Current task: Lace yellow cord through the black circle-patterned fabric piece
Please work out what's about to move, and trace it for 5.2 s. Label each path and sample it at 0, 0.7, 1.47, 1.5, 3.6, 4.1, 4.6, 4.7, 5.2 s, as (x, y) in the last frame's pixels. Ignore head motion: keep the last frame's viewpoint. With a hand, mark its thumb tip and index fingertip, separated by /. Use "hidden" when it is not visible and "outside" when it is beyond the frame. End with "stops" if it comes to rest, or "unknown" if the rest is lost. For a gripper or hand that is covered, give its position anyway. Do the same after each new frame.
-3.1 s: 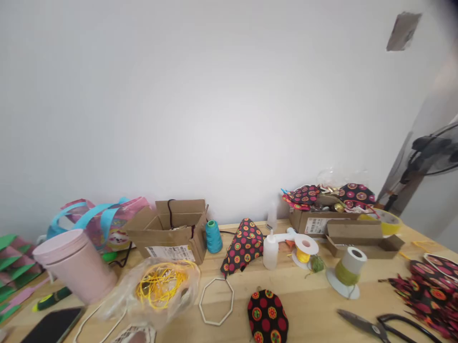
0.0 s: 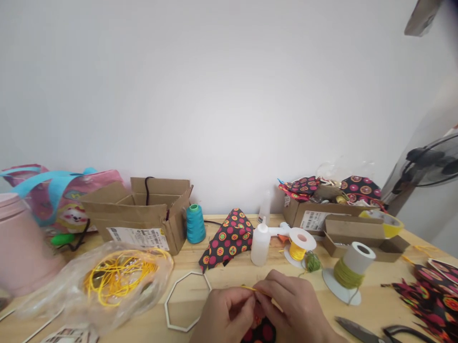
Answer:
length of yellow cord: (248, 288) (251, 284) (259, 261) (258, 261) hidden hidden hidden (267, 265) (259, 270)
white plastic squeeze bottle with nozzle: (260, 244) (260, 244) (260, 244) (260, 244) (331, 266) (334, 255) (332, 258) stops
left hand: (258, 295)/(263, 324) (257, 290)/(266, 310) (264, 309)/(275, 321) (263, 305)/(274, 316) (340, 279)/(328, 258) (346, 267)/(337, 250) (314, 255)/(312, 241) (270, 249)/(271, 254) (238, 279)/(232, 245)
right hand: (260, 292)/(253, 295) (255, 283)/(253, 297) (267, 265)/(267, 278) (268, 262)/(268, 276) unknown

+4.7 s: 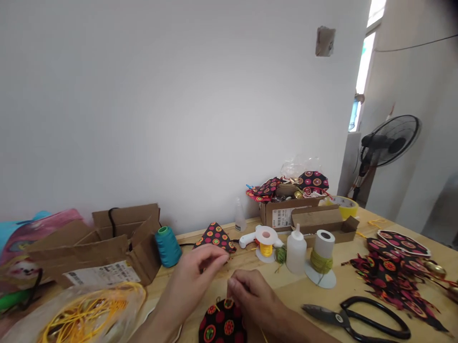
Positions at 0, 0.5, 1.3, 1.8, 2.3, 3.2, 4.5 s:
black circle-patterned octagonal fabric piece: (222, 325) (222, 325) (222, 325) (222, 325) (222, 325) (222, 325) (221, 337)
length of yellow cord: (233, 274) (227, 281) (218, 221) (216, 198) (180, 172) (230, 313) (284, 300)
left hand: (229, 258)/(232, 263) (206, 296)/(202, 262) (171, 275)/(184, 291) (184, 290)/(198, 295) (189, 298)/(205, 304) (182, 294)/(196, 303) (203, 296)/(198, 327)
right hand: (229, 279)/(227, 300) (225, 282)/(223, 294) (253, 173)/(249, 189) (221, 169)/(220, 173) (175, 133)/(172, 131) (194, 271)/(194, 258) (196, 308)/(197, 309)

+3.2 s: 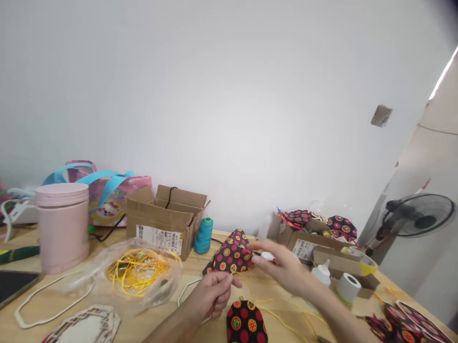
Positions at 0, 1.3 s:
length of yellow cord: (273, 305) (314, 316)
left hand: (236, 274)/(239, 287) (242, 285)/(234, 308)
right hand: (255, 259)/(248, 250) (239, 291)/(233, 294)

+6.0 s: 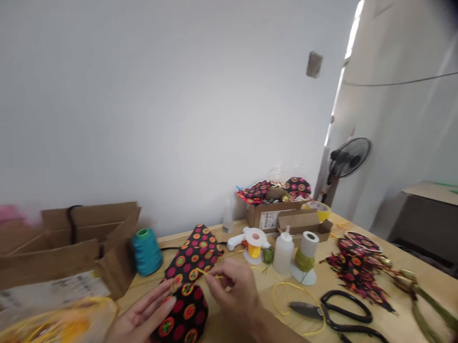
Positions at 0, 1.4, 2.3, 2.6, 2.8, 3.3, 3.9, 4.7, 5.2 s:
black circle-patterned octagonal fabric piece: (182, 313) (183, 322) (184, 322) (187, 326) (187, 327) (187, 330) (181, 324) (170, 339) outside
length of yellow cord: (281, 289) (260, 319) (258, 320) (259, 322) (258, 323) (257, 325) (202, 296) (217, 293) (215, 284)
left hand: (173, 294)/(172, 279) (183, 311)/(183, 276) (186, 316)/(187, 275) (187, 318)/(187, 274) (188, 317)/(188, 274) (191, 322)/(188, 271) (182, 316)/(184, 273) (182, 314)/(190, 294) (179, 310)/(187, 314)
right hand: (209, 277)/(206, 283) (195, 303)/(190, 306) (195, 305)/(194, 295) (190, 308)/(185, 305) (190, 310)/(184, 304) (194, 307)/(180, 311) (207, 273)/(206, 283) (236, 250)/(231, 255) (235, 243)/(232, 251)

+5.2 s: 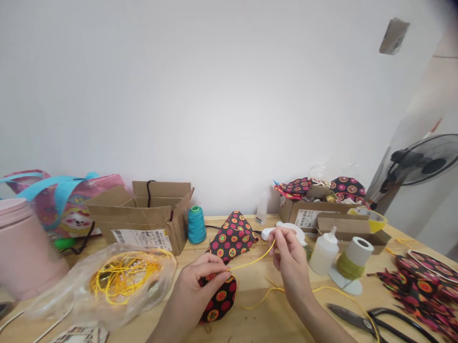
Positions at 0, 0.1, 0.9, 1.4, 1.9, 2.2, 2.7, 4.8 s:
black circle-patterned octagonal fabric piece: (217, 296) (216, 296) (217, 305) (221, 315) (215, 325) (220, 332) (224, 336) hidden
length of yellow cord: (258, 260) (258, 259) (239, 264) (237, 264) (248, 263) (252, 262) (254, 267) hidden
left hand: (228, 272)/(233, 277) (227, 270)/(232, 274) (228, 269)/(232, 268) (231, 270)/(234, 285) (234, 286)/(234, 302) (240, 301)/(238, 317) (245, 316)/(239, 329) unknown
right hand: (277, 229)/(272, 237) (274, 229)/(270, 237) (234, 278)/(236, 276) (240, 262)/(239, 274) (254, 246)/(248, 256) (260, 239)/(259, 242) (260, 240)/(261, 233) (264, 237)/(260, 234)

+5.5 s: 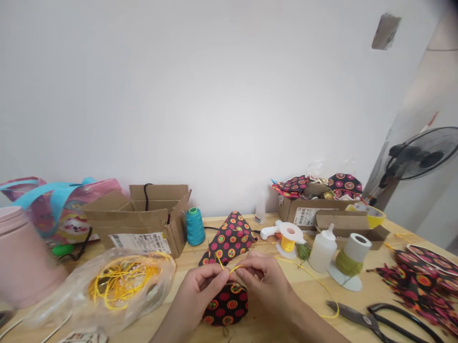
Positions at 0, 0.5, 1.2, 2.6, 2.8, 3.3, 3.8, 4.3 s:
black circle-patterned octagonal fabric piece: (225, 301) (234, 334) (230, 321) (233, 314) (233, 313) (232, 313) (229, 312) (224, 317)
length of yellow cord: (250, 258) (244, 269) (242, 260) (239, 262) (233, 269) (225, 272) (226, 268) (228, 274)
left hand: (230, 270)/(236, 280) (249, 302)/(249, 318) (239, 283)/(240, 296) (239, 278)/(244, 284) (238, 277)/(243, 281) (238, 281)/(244, 277) (230, 270)/(229, 265) (222, 256)/(228, 273)
right hand: (238, 268)/(233, 274) (248, 265)/(232, 256) (252, 250)/(249, 254) (241, 269)/(241, 275) (237, 275)/(235, 279) (229, 283)/(227, 282) (235, 274)/(231, 278) (231, 285)/(227, 287)

